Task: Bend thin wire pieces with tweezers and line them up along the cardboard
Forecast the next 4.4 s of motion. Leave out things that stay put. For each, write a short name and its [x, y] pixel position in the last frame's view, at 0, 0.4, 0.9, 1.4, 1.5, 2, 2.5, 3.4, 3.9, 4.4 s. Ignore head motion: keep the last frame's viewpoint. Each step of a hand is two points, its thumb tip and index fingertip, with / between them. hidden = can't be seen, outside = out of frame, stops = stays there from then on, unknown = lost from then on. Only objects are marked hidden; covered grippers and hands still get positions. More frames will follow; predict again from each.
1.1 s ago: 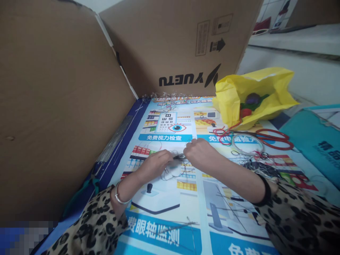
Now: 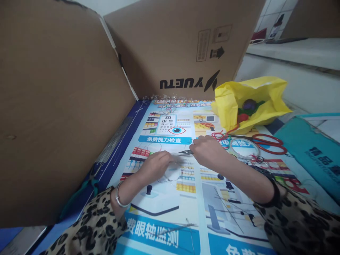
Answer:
small metal needle-nose pliers (tweezers): [186, 152] [184, 176] [180, 190] [182, 185] [182, 185] [184, 183] [187, 178] [190, 168] stops
left hand: [168, 162]/[174, 163] [171, 161]/[175, 160] [172, 162]/[174, 163] [174, 162]/[176, 164] [175, 162]/[177, 164] [174, 163]/[175, 165] [172, 159]/[172, 162] [174, 157]/[173, 160] [175, 159]/[174, 161] [178, 160]/[177, 162]
right hand: [196, 152]/[197, 154] [194, 171]/[191, 172] [183, 182]/[182, 183] [185, 178]/[187, 179] [185, 178]/[187, 179] [186, 175]/[188, 176] [189, 169]/[188, 171] [194, 162]/[193, 164] [202, 162]/[201, 167] [203, 164]/[202, 166]

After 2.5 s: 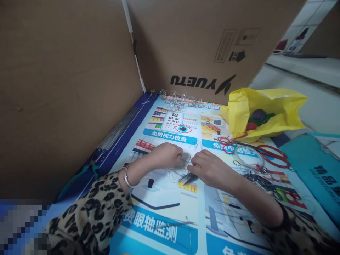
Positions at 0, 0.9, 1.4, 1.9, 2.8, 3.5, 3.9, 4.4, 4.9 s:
small metal needle-nose pliers (tweezers): [190, 177] [194, 167] [194, 164] stops
thin looped silver wire piece: [182, 164] [180, 165] [180, 167] [181, 168] [181, 169] [182, 170] stops
left hand: [177, 156]/[176, 159] [179, 154]/[177, 157] [180, 157]/[178, 158] [183, 158]/[181, 160] [182, 158]/[182, 160] [183, 159]/[182, 162] stops
right hand: [194, 169]/[192, 170] [199, 163]/[198, 164] [207, 164]/[205, 168] stops

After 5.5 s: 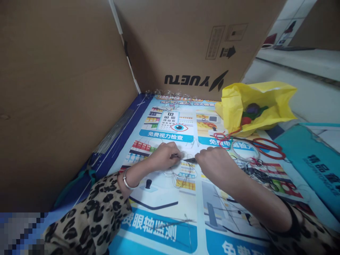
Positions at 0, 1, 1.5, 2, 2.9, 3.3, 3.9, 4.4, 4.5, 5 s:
left hand: [178, 158]/[181, 159] [176, 157]/[178, 159] [178, 156]/[179, 159] [178, 154]/[178, 154] stops
right hand: [206, 160]/[205, 166] [202, 159]/[201, 161] [201, 159]/[199, 161] [201, 158]/[199, 160] stops

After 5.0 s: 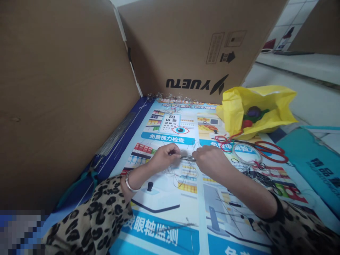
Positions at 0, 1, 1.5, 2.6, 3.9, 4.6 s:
left hand: [179, 156]/[178, 156] [183, 162]/[181, 162] [182, 162]/[181, 164] [180, 158]/[183, 160] [180, 159]/[181, 162] [178, 157]/[179, 158]

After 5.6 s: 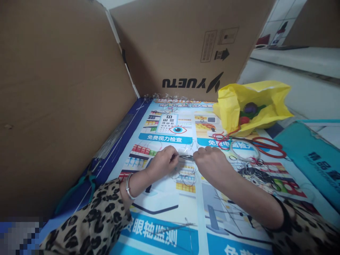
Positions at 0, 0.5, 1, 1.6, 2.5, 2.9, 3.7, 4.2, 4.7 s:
small metal needle-nose pliers (tweezers): [188, 157] [189, 159] [189, 157] [187, 158] [190, 156] [188, 158] [193, 150] [198, 146] [213, 132]
left hand: [176, 157]/[176, 158] [176, 157]/[175, 158] [175, 156]/[175, 158] [175, 156]/[174, 157] [176, 156]/[174, 158] [176, 157]/[176, 159] [171, 150]/[173, 148] [174, 156]/[176, 157] [167, 158]/[169, 157]
right hand: [202, 160]/[201, 161] [203, 160]/[201, 162] [203, 158]/[201, 160] [201, 160]/[198, 161] [203, 158]/[200, 160] [200, 158]/[199, 160] [197, 151]/[198, 151] [199, 148]/[198, 147] [207, 136]/[208, 140]

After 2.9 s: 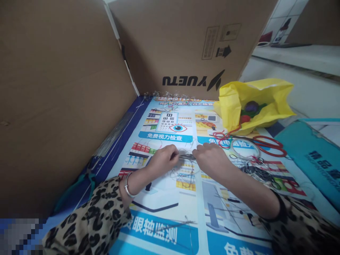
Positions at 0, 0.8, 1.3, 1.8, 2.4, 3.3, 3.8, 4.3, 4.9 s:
small metal needle-nose pliers (tweezers): [189, 157] [193, 148] [199, 145] [214, 131] hidden [257, 167] [267, 156] [263, 152] [261, 152]
thin looped silver wire piece: [182, 166] [182, 164] [182, 163] [180, 160] [182, 162] [180, 158] stops
left hand: [177, 156]/[176, 157] [171, 148]/[174, 146] [174, 154]/[176, 155] [167, 156]/[169, 155] [175, 158]/[174, 157] [191, 191]/[195, 191] [189, 191]/[194, 191] [188, 182]/[192, 181] [185, 179]/[189, 178]
right hand: [201, 157]/[199, 159] [198, 149]/[198, 150] [199, 146]/[198, 146] [208, 134]/[209, 139] [334, 31]/[323, 48] [264, 178]/[257, 167] [260, 164]/[257, 165] [262, 163]/[255, 160] [258, 162]/[250, 160]

